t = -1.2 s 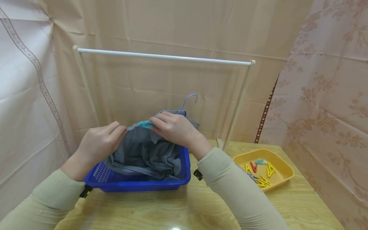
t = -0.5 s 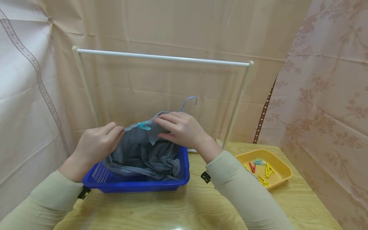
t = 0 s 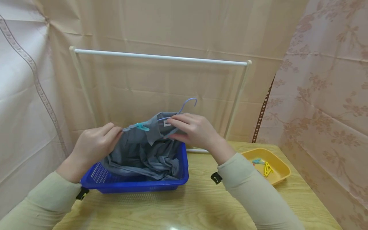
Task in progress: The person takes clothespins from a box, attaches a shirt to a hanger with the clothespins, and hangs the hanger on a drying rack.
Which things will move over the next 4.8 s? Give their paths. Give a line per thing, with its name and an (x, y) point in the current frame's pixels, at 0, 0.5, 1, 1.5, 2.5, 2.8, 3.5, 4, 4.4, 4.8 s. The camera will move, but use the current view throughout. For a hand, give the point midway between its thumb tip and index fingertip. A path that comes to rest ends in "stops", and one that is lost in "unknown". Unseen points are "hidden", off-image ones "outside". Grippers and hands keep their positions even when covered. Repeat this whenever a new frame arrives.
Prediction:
left hand: (122, 130) (117, 128) (114, 127) stops
right hand: (169, 131) (187, 125) (207, 123) (229, 118) (254, 126) (256, 129) (256, 140) (258, 148) (259, 153) (258, 155)

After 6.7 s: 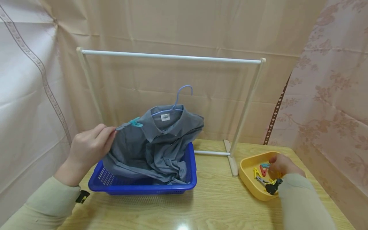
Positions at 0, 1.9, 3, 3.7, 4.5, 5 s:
teal clothespin: (265, 165) (268, 166) (270, 155) (268, 142) (263, 129) (258, 121)
right hand: (270, 168) (274, 166) (276, 155) (272, 142) (268, 130) (263, 124)

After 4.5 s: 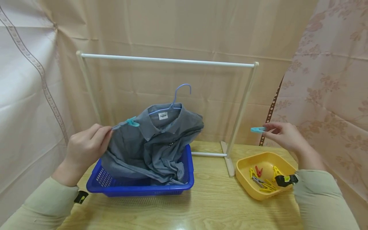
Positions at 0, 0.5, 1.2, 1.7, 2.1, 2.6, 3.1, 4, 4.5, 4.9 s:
teal clothespin: (258, 130) (252, 122) (236, 118) (228, 117) (223, 117) (218, 115) (211, 117) (204, 116) (201, 116) (201, 116)
right hand: (263, 130) (257, 125) (241, 119) (233, 118) (227, 117) (222, 115) (216, 117) (210, 117) (207, 116) (206, 116)

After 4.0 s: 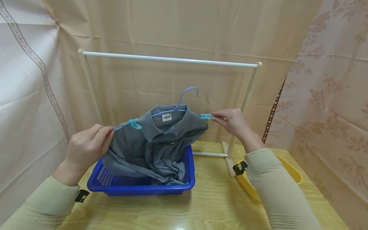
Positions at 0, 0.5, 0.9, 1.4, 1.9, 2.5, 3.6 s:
teal clothespin: (206, 116) (203, 116) (203, 116) (202, 116) (202, 116) (197, 110) hidden

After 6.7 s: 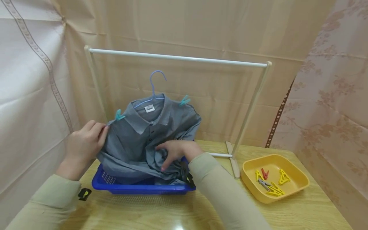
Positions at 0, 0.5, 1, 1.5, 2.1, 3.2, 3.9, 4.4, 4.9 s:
teal clothespin: (185, 101) (184, 100) (185, 100) (184, 100) (182, 100) (182, 100) (182, 97) (182, 94) (184, 92)
right hand: (159, 158) (155, 161) (154, 160) (155, 162) (158, 166) (163, 161) (165, 155) (168, 149) (173, 144)

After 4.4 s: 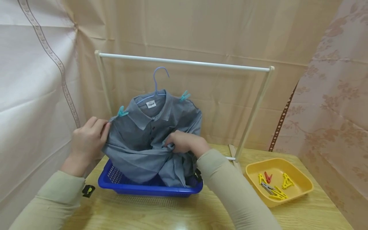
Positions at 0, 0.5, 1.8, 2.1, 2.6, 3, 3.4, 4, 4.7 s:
teal clothespin: (185, 96) (186, 94) (189, 90) (191, 91) (197, 91) (201, 92) (208, 93) (220, 96) (232, 97)
left hand: (108, 123) (109, 122) (111, 120) (114, 121) (119, 121) (125, 120) (132, 119) (144, 120) (156, 121)
right hand: (170, 149) (175, 144) (182, 130) (184, 129) (190, 129) (194, 129) (201, 129) (214, 132) (228, 137)

